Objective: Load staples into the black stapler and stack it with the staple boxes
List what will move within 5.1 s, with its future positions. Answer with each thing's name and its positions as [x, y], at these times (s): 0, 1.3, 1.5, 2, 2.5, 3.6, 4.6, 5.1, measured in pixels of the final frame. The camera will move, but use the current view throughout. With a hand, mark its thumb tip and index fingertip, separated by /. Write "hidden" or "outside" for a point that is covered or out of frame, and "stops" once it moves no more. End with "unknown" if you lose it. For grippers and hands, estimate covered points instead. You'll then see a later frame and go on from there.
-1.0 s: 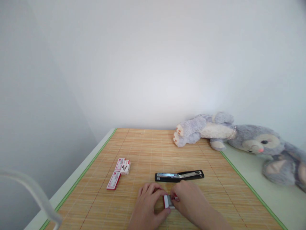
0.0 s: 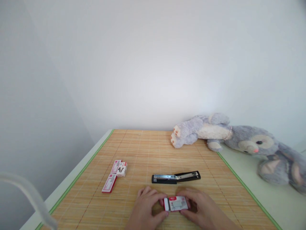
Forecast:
black stapler: [175, 178] [174, 183] [174, 183] [174, 183] [174, 182] [188, 182] [175, 180] [177, 179]
red and white staple box with gray picture: [176, 204] [172, 202] [172, 202] [172, 202] [172, 202] [172, 210] [167, 183] [169, 184]
left hand: [167, 216]/[169, 199] [159, 192]/[160, 182] [159, 192]/[160, 182] [160, 192]/[160, 182] [159, 193]/[160, 182] [178, 215]/[184, 195] [169, 196]/[169, 176] [172, 199]/[169, 170]
right hand: [185, 212]/[180, 206] [167, 184]/[167, 185] [168, 185]/[166, 184] [169, 188]/[168, 188] [185, 182]/[185, 179] [187, 184]/[188, 182] [177, 184]/[176, 180] [177, 184]/[177, 180]

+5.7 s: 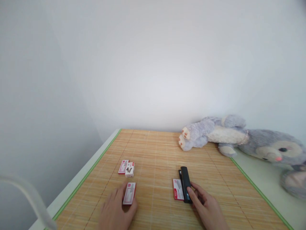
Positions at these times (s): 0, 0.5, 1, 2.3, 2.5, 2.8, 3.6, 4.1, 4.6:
white staple box with pink border: [129, 194] [174, 191] [186, 194] [186, 194] [186, 194] [186, 194] [186, 194] [186, 194] hidden
white staple box with pink border: [123, 167] [123, 167] [123, 167] [180, 186] stops
small white box with staple remover picture: [130, 169] [130, 169] [130, 169] [130, 169] [130, 169] [130, 169] [146, 167] [176, 171] [176, 173]
left hand: [132, 198]/[129, 182] [175, 205]/[175, 185] [146, 165]/[150, 158] [184, 205]/[184, 176] [183, 203]/[185, 178] [182, 203]/[185, 180] [147, 165]/[147, 164] [175, 166]/[175, 165] [178, 181]/[172, 170]
right hand: [190, 189]/[188, 185] [190, 189]/[187, 185] [190, 189]/[187, 185] [190, 189]/[187, 185] [189, 189]/[187, 185] [189, 189]/[187, 185] [190, 189]/[187, 185] [190, 188]/[186, 184] [186, 204]/[190, 180]

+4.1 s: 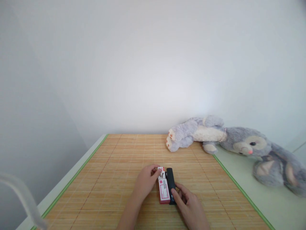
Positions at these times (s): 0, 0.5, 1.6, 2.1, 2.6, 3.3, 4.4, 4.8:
black stapler: [171, 185] [171, 186] [212, 184] [216, 185] [216, 185] [214, 185] stops
white staple box with pink border: [164, 202] hidden hidden [206, 196] stops
white staple box with pink border: [164, 190] [164, 191] [205, 185] [209, 191] stops
small white box with staple remover picture: [162, 173] [162, 175] [197, 174] stops
left hand: [160, 169]/[161, 167] [162, 184]/[158, 173] [210, 190]/[192, 173] [203, 200]/[197, 173] [200, 198]/[195, 176] [153, 197]/[152, 177] unknown
right hand: [173, 189]/[172, 185] [171, 206]/[175, 181] [214, 204]/[208, 181] [216, 205]/[211, 182] [221, 206]/[217, 181] [165, 200]/[167, 179] [164, 200]/[170, 178] [165, 200]/[170, 179]

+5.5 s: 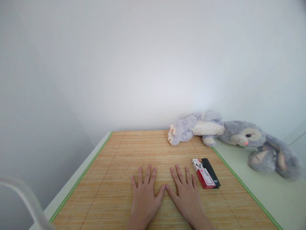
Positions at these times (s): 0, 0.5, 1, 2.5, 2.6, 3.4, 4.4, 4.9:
black stapler: [211, 172] [211, 172] [211, 172] [211, 172] [211, 172] [167, 185] [175, 183] [175, 183]
white staple box with pink border: [203, 181] [203, 181] [203, 181] hidden hidden hidden [134, 201] [132, 185]
white staple box with pink border: [207, 178] [207, 178] [207, 178] [207, 178] [207, 178] [159, 191] [141, 173] [142, 164]
small white box with staple remover picture: [197, 165] [197, 165] [197, 165] [197, 165] [197, 165] [160, 174] [160, 160] [160, 160]

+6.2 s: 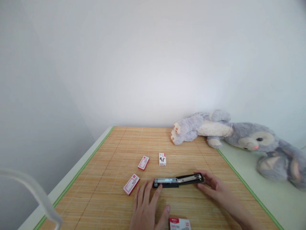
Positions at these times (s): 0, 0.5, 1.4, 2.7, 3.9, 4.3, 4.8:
black stapler: [177, 181] [177, 181] [177, 181] [177, 181] [177, 182] [167, 180] [163, 180]
red and white staple box with gray picture: [180, 224] [175, 218] [173, 205] [159, 206] [166, 205] stops
left hand: [162, 206]/[161, 186] outside/[167, 211] [155, 217]/[154, 191] [157, 215]/[159, 204] [165, 199]/[163, 186] [167, 201]/[163, 187] [171, 215]/[165, 195]
right hand: [201, 184]/[197, 173] [181, 210]/[183, 219] [181, 192]/[181, 193] [166, 208]/[161, 211] [199, 183]/[196, 176] [164, 178]/[169, 172] [157, 186]/[160, 177]

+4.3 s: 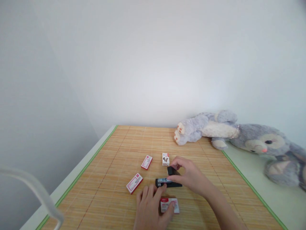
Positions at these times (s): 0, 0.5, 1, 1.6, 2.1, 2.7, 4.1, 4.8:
black stapler: [171, 180] [166, 180] [172, 180] [172, 180] [175, 177] [185, 179] [149, 177] [151, 179]
red and white staple box with gray picture: [170, 205] [171, 207] [163, 209] [154, 204] [147, 184] [150, 181] [142, 182] [142, 180]
white staple box with pink border: [134, 183] [134, 183] [134, 183] [134, 182] [142, 177] hidden [133, 177] [133, 179]
white staple box with pink border: [147, 162] [147, 162] [147, 162] [147, 162] [148, 162] [148, 164] [138, 165] [134, 166]
small white box with staple remover picture: [165, 159] [165, 159] [165, 159] [165, 159] [165, 159] [165, 159] [145, 167] [142, 168]
left hand: [170, 202]/[166, 187] [174, 216]/[169, 195] [161, 220]/[162, 199] [155, 203]/[154, 195] [147, 181]/[146, 164] [152, 178]/[150, 167] [138, 180]/[142, 166] [140, 181]/[142, 165]
right hand: [168, 178]/[173, 172] [161, 186]/[163, 177] [171, 183]/[169, 177] [170, 183]/[169, 176] [175, 179]/[174, 175] [174, 163]/[166, 153] [155, 196]/[152, 189] [158, 197]/[155, 192]

